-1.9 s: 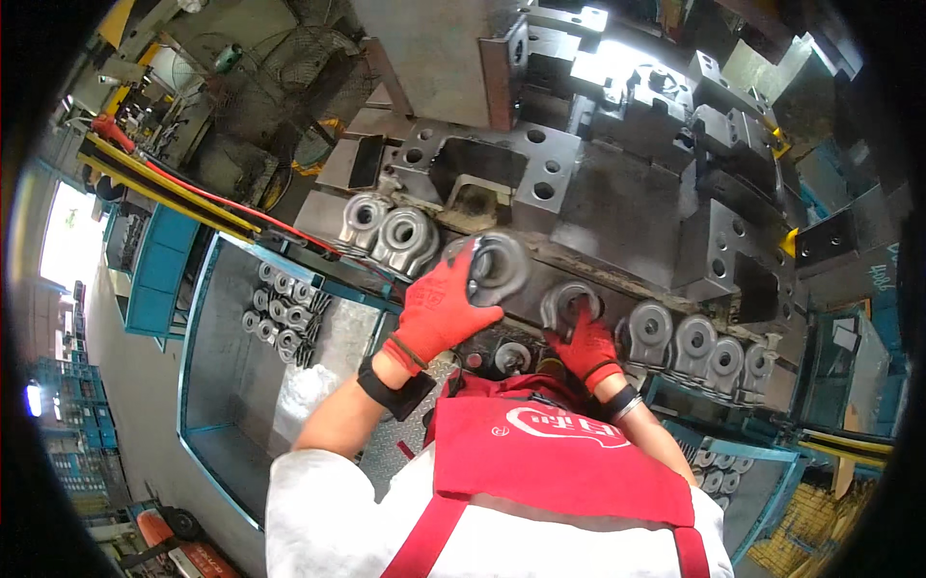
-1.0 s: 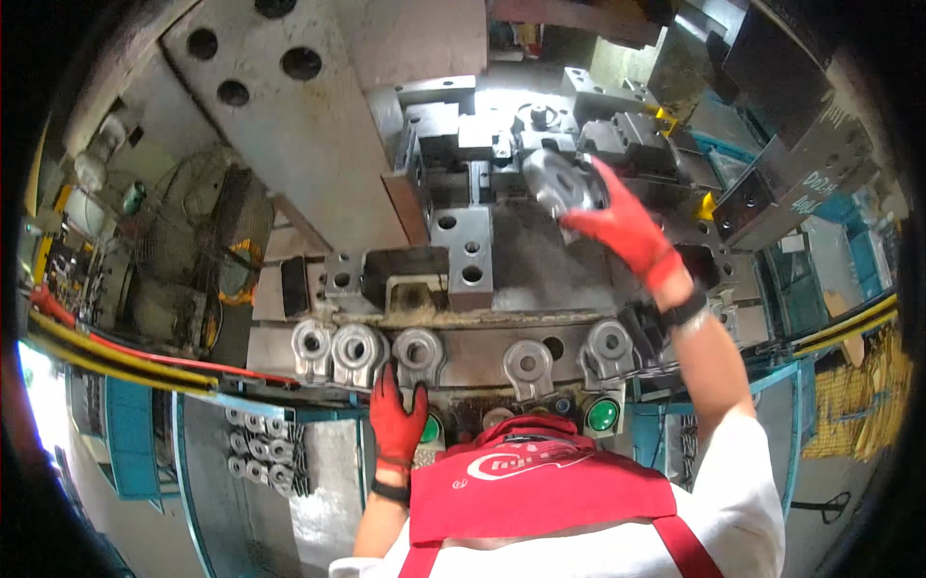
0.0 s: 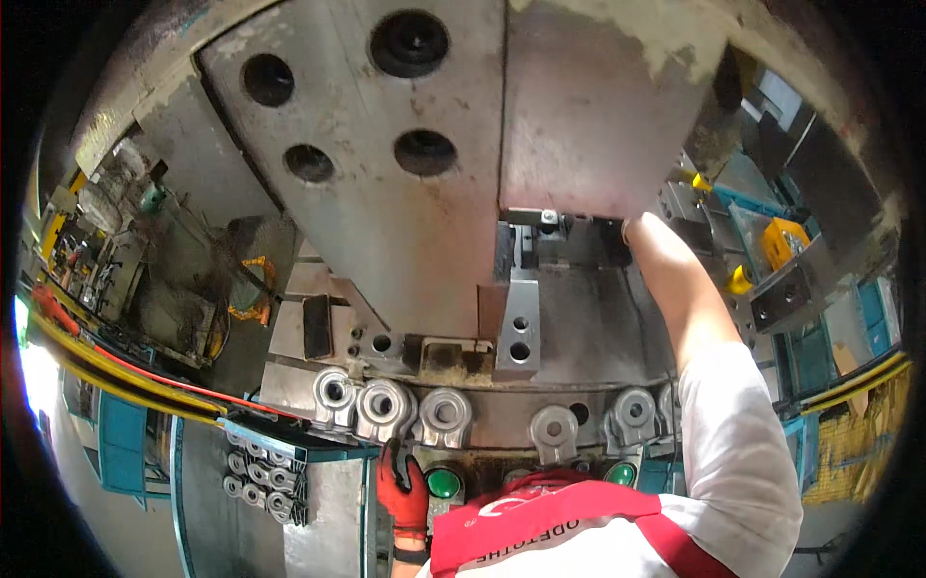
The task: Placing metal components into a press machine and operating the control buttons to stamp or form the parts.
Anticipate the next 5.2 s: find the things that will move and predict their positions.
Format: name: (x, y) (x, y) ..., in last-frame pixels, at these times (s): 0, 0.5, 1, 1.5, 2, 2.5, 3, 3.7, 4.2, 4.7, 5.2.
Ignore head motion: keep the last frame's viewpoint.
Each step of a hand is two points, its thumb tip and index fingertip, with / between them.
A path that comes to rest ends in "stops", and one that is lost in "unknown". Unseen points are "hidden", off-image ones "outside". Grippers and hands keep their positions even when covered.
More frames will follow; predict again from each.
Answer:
stamped steel ring bracket: (597, 203) (589, 181) (589, 181) (589, 181) (589, 181) (589, 181) (581, 174) (511, 435) (448, 407) stops
stamped steel ring bracket: (554, 429) (554, 429) (554, 429) (554, 429) (554, 429) (554, 429) (554, 429) (554, 429) (554, 429) (557, 425) (580, 402)
left hand: (410, 463)/(394, 447) (394, 478)/(372, 467) (436, 482)/(400, 467) (431, 479)/(400, 464) (436, 484)/(399, 468) (606, 263)/(570, 221) (595, 171)/(595, 179) (516, 468)/(484, 397) (468, 430)/(426, 392) (465, 436)/(426, 397) (458, 444)/(422, 410)
right hand: (572, 188)/(578, 183) (647, 443)/(655, 423) (612, 474)/(639, 454) (608, 472)/(630, 448) (605, 471)/(631, 449) (608, 473)/(624, 452) (604, 482)/(623, 460) (536, 454)/(558, 402) (543, 464)/(556, 416) (546, 454)/(564, 397) (575, 433)/(587, 372)

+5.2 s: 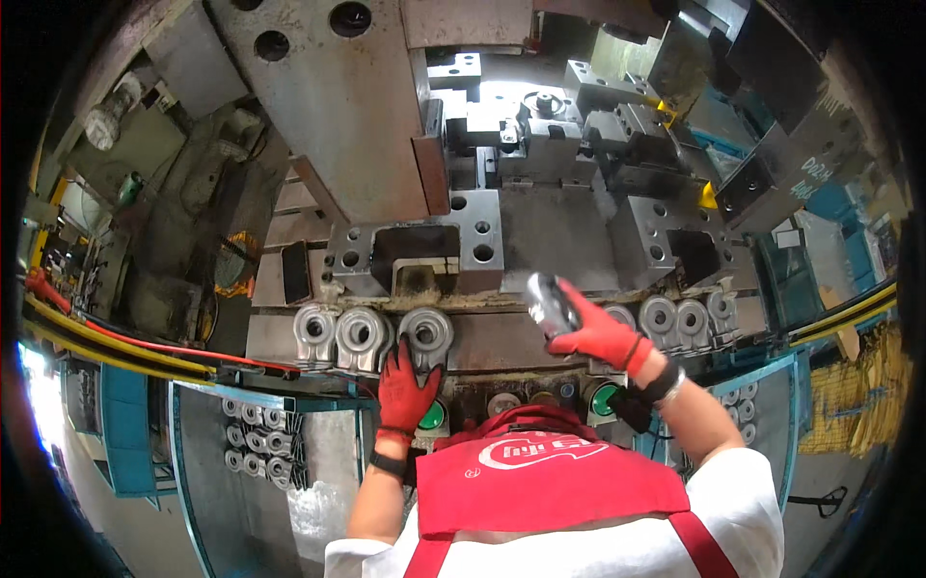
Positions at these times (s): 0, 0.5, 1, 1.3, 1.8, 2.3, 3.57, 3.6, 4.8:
stamped steel ring bracket: (551, 308) hidden hidden hidden (545, 102) (545, 102) (545, 102) (545, 102) (588, 120)
left hand: (438, 371)/(400, 339) (396, 394)/(367, 374) (391, 405)/(364, 391) (394, 408)/(369, 395) (382, 416)/(361, 408) (431, 418)/(390, 406) (453, 403)/(424, 390) (467, 390)/(439, 373) (604, 156)/(561, 128)
right hand: (551, 345)/(560, 285) (539, 124)/(561, 99) (543, 120)/(561, 110) (539, 123)/(560, 116) (590, 315)/(596, 276) (604, 404)/(627, 382) (590, 408)/(619, 385) (590, 408)/(618, 386) (611, 369)/(626, 341)

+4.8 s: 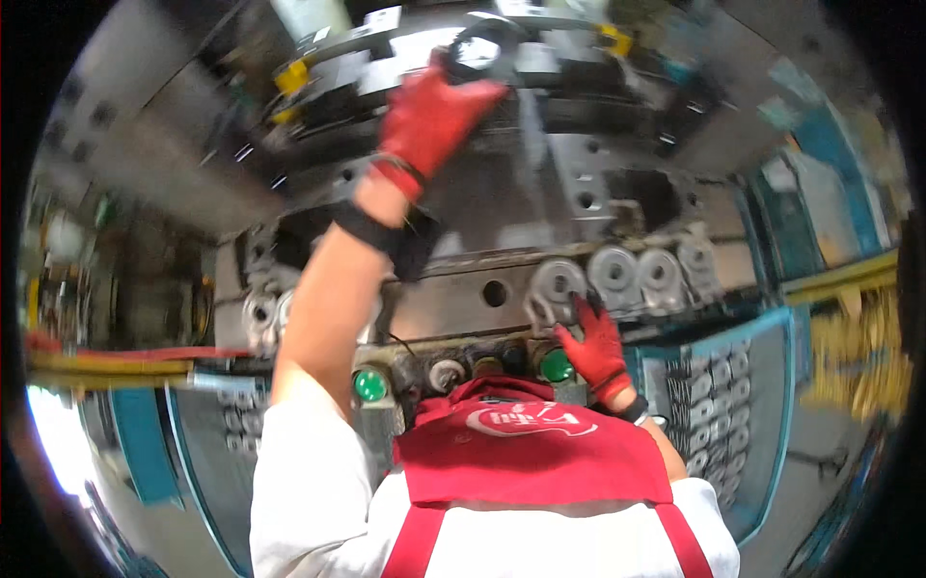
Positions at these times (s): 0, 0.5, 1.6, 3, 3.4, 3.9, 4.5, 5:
stamped steel ring bracket: (480, 55) (351, 314) (341, 309) stops
stamped steel ring bracket: (560, 285) (562, 279) (471, 52) (454, 44) stops
left hand: (500, 93)/(455, 70) (385, 344)/(329, 310) (327, 376)/(301, 360) (372, 395)/(352, 383) (373, 389)/(348, 376) (377, 391)/(353, 380) (378, 386)/(353, 385) (474, 114)/(435, 77)
right hand: (561, 330)/(578, 298) (549, 315)/(565, 274) (445, 53)/(474, 30) (538, 292)/(538, 261) (549, 369)/(587, 336) (549, 366)/(579, 333) (548, 366)/(581, 331) (551, 366)/(573, 331)

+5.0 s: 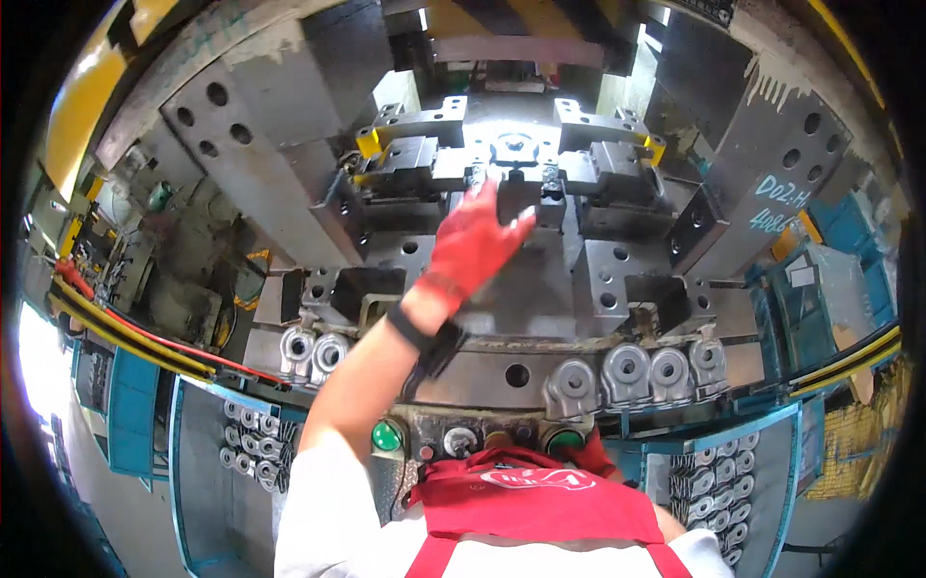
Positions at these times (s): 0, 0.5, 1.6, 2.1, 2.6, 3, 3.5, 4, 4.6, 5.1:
stamped steel ring bracket: (514, 146) (506, 150) (442, 372) stops
stamped steel ring bracket: (627, 367) (627, 367) (629, 361) (540, 236) (529, 195) (522, 170) (515, 145) stops
left hand: (526, 215)/(498, 177) (534, 150)/(511, 141) (462, 398)/(432, 367) (401, 406)/(383, 377) (329, 420)/(312, 407) (336, 423)/(321, 411) (386, 446)/(375, 439) (399, 445)/(370, 435) (388, 444)/(365, 432) (381, 447)/(361, 442)
right hand: (558, 450)/(584, 422) (570, 464)/(591, 444) (623, 387)/(657, 337) (539, 279)/(573, 215) (504, 160)/(531, 139) (497, 165)/(512, 160) (594, 412)/(595, 401) (574, 452)/(604, 427) (559, 453)/(595, 428) (581, 446)/(603, 428)

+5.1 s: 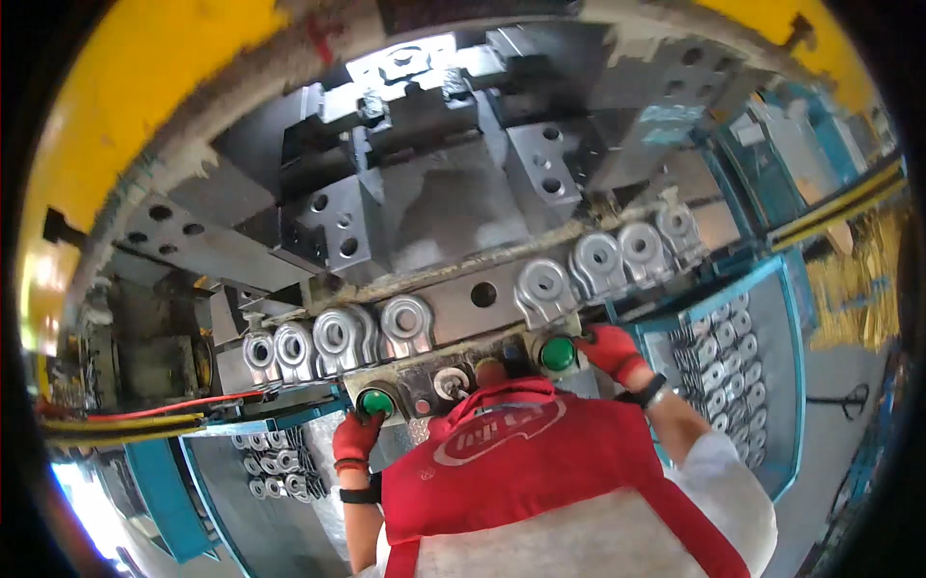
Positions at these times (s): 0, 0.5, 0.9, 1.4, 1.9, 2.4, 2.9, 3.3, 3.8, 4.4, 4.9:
stamped steel ring bracket: (404, 61) (404, 61) (405, 62) (418, 150) (403, 316) stops
stamped steel ring bracket: (599, 256) (599, 256) (599, 256) (599, 256) (602, 261) (463, 140) (435, 100) (420, 79) (407, 62) stops
left hand: (379, 417)/(359, 420) (431, 95)/(373, 73) (430, 71)/(420, 76) (442, 197)/(374, 146) (437, 334)/(380, 312) (418, 362)/(391, 334) (318, 407)/(300, 397) (321, 405)/(301, 400) (384, 416)/(364, 411) (388, 411)/(364, 405) (388, 410)/(363, 402)
right hand: (574, 348)/(590, 322) (587, 292)/(617, 248) (584, 302)/(616, 253) (588, 290)/(616, 242) (604, 289)/(625, 236) (474, 183)/(487, 101) (397, 77)/(408, 69) (380, 80)/(393, 68) (588, 339)/(597, 324) (557, 353)/(573, 323) (558, 351)/(576, 322)

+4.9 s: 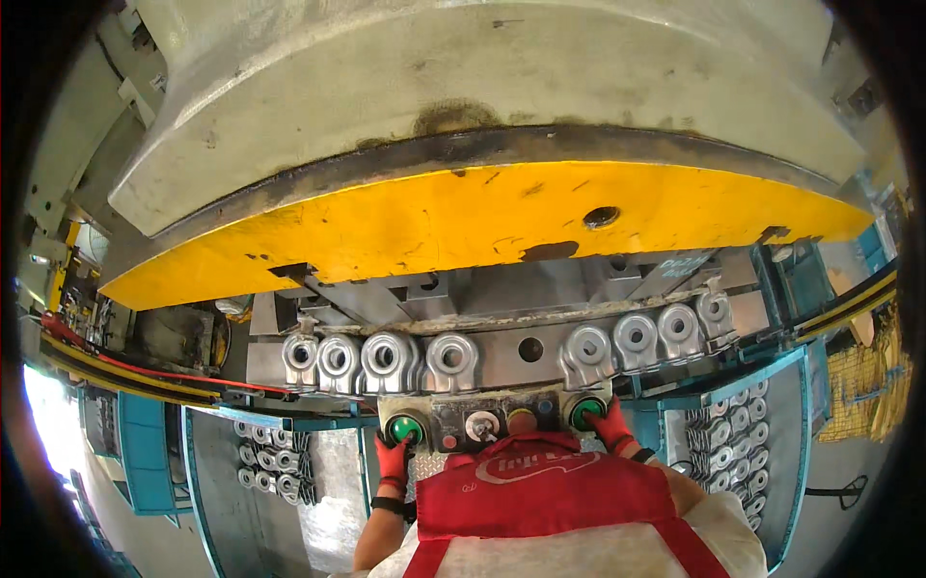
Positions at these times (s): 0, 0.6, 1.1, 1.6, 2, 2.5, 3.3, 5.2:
stamped steel ring bracket: (498, 115) (498, 115) (493, 118) (526, 174) (447, 354) stops
stamped steel ring bracket: (587, 348) (587, 348) (587, 348) (587, 348) (583, 346) (576, 333) hidden hidden
left hand: (408, 438)/(383, 426) (498, 285)/(466, 240) (519, 129)/(495, 127) (530, 214)/(486, 149) (465, 379)/(411, 336) (462, 384)/(422, 350) (358, 415)/(335, 397) (408, 433)/(382, 428)
right hand: (583, 414)/(604, 389) (582, 418)/(599, 390) (592, 428)/(598, 415) (578, 379)/(602, 334) (577, 371)/(603, 321) (591, 353)/(598, 302) (489, 124)/(500, 123) (584, 415)/(608, 388)

